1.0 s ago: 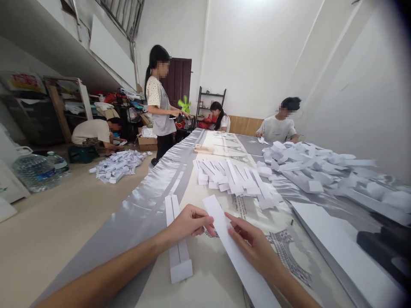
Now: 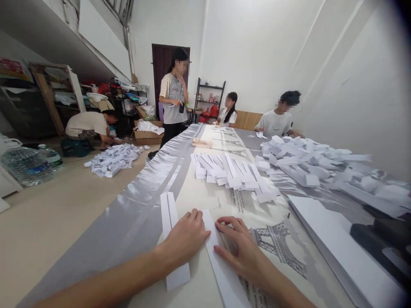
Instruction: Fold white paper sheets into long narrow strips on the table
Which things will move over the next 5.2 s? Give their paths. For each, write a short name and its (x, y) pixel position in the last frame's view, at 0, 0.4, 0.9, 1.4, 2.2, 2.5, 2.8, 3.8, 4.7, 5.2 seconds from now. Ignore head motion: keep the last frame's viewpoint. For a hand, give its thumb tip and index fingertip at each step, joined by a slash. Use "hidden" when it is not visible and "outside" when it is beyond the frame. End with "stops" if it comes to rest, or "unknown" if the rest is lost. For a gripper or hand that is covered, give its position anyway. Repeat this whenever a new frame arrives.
white paper strip: (220, 261) (218, 257) (232, 255) (232, 257) (228, 256) (228, 257) (228, 257) (222, 249) (218, 254) (218, 255)
left hand: (207, 231)/(198, 230) (218, 246)/(207, 220) (212, 228)/(203, 220) (215, 234)/(208, 226) (207, 228)/(206, 226) (207, 228)/(210, 218) (206, 230)/(209, 220) (203, 222)/(204, 219) (199, 212)/(196, 214) (202, 217)/(201, 208)
right hand: (219, 245)/(213, 226) (223, 234)/(214, 222) (225, 231)/(221, 221) (224, 234)/(213, 222) (216, 246)/(208, 222) (215, 248)/(207, 224) (215, 246)/(207, 223) (220, 240)/(209, 227) (217, 259)/(203, 232) (218, 260)/(203, 235)

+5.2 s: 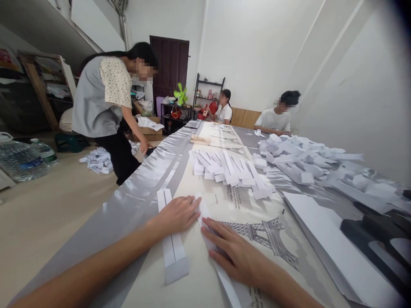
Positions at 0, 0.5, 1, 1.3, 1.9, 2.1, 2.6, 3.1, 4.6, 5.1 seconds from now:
white paper strip: (215, 249) (212, 243) (209, 236) (206, 229) (209, 233) (209, 233) (208, 230) (207, 230) (207, 231) (205, 236)
left hand: (199, 212)/(198, 204) (199, 216)/(199, 203) (196, 211)/(197, 196) (196, 209)/(194, 193) (200, 213)/(195, 193) (200, 213)/(195, 193) (201, 213)/(195, 193) (201, 213)/(195, 193) (196, 200)/(194, 197) (195, 199)/(192, 197)
right hand: (215, 254)/(200, 230) (215, 253)/(200, 230) (213, 252)/(202, 232) (215, 272)/(203, 236) (224, 293)/(205, 239) (225, 295)/(204, 241) (223, 275)/(209, 257) (221, 275)/(210, 259) unknown

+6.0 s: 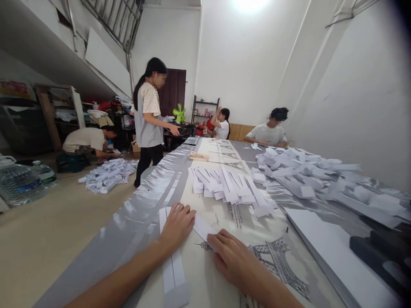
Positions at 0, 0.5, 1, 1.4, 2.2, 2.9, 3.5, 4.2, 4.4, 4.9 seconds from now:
white paper strip: (218, 245) (224, 238) (222, 237) (227, 240) (224, 237) (227, 237) (227, 240) (222, 239) (218, 232) (215, 225)
left hand: (192, 216)/(195, 218) (193, 236)/(199, 238) (182, 230)/(187, 236) (174, 223)/(178, 232) (197, 232)/(196, 237) (198, 230)/(193, 235) (200, 234)/(196, 238) (195, 229)/(191, 235) (191, 222)/(184, 231) (186, 218)/(180, 224)
right hand: (223, 254)/(210, 251) (228, 248)/(218, 249) (222, 243)/(221, 251) (219, 243)/(217, 246) (221, 239)/(213, 238) (226, 235)/(224, 243) (223, 238)/(222, 245) (228, 238)/(230, 249) (235, 235)/(235, 242) (243, 229)/(240, 233)

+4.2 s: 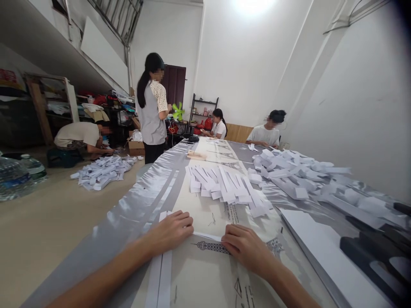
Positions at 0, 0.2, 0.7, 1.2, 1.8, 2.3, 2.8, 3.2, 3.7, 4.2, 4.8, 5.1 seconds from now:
white paper strip: (218, 239) (215, 232) (212, 225) (211, 222) (224, 207) (224, 251) (219, 254) (217, 248) (215, 248) (213, 247) (210, 251) (210, 254)
left hand: (192, 228)/(187, 235) (188, 222)/(181, 230) (183, 217)/(177, 223) (181, 218)/(177, 222) (201, 224)/(194, 234) (207, 236)/(205, 250) (203, 247)/(209, 242) (202, 250)/(209, 244) (201, 247)/(209, 243) (201, 245)/(207, 244) (198, 237)/(204, 227) (197, 238)/(204, 228)
right hand: (224, 238)/(226, 249) (232, 235)/(231, 242) (240, 229)/(236, 233) (244, 224)/(243, 230) (238, 214)/(234, 209) (225, 232)/(221, 230) (220, 245)/(216, 235) (222, 242)/(216, 232) (215, 247)/(209, 233) (207, 257)/(204, 229) (216, 256)/(198, 235) (215, 256)/(201, 232)

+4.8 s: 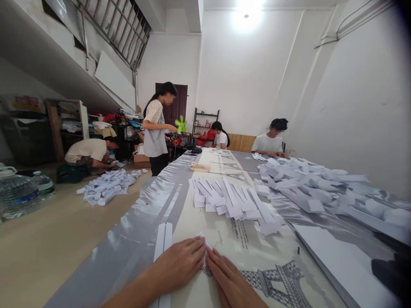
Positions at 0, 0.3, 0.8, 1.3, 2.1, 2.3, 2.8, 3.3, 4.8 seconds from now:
white paper strip: (218, 278) (218, 281) (223, 294) (235, 300) outside outside outside outside outside
left hand: (204, 261)/(210, 248) (203, 261)/(210, 249) (204, 261)/(209, 253) (202, 257)/(210, 252) (205, 260)/(213, 252) (204, 259)/(212, 252) (204, 259)/(212, 253) (206, 260)/(212, 252) (213, 275)/(219, 261)
right hand: (225, 284)/(203, 257) (224, 284)/(207, 254) (226, 285)/(207, 258) (218, 291)/(211, 263) (226, 287)/(210, 259) (226, 289)/(210, 262) (224, 284)/(211, 262) (230, 285)/(215, 264) outside/(225, 295)

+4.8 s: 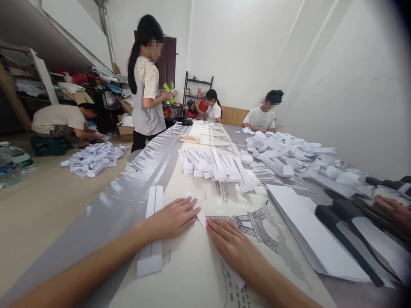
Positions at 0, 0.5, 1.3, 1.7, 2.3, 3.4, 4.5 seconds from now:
white paper strip: (218, 245) (220, 248) (217, 241) (213, 236) (203, 216) stops
left hand: (195, 220)/(201, 211) (196, 220)/(201, 211) (200, 239)/(212, 224) (204, 231)/(211, 225) (197, 220)/(200, 218) (195, 215)/(194, 219) (197, 219)/(195, 223)
right hand: (219, 239)/(204, 232) (235, 273)/(220, 245) (253, 296)/(236, 275) (236, 275)/(234, 271) (212, 223)/(211, 220) (210, 217)/(207, 219) (204, 219)/(202, 224)

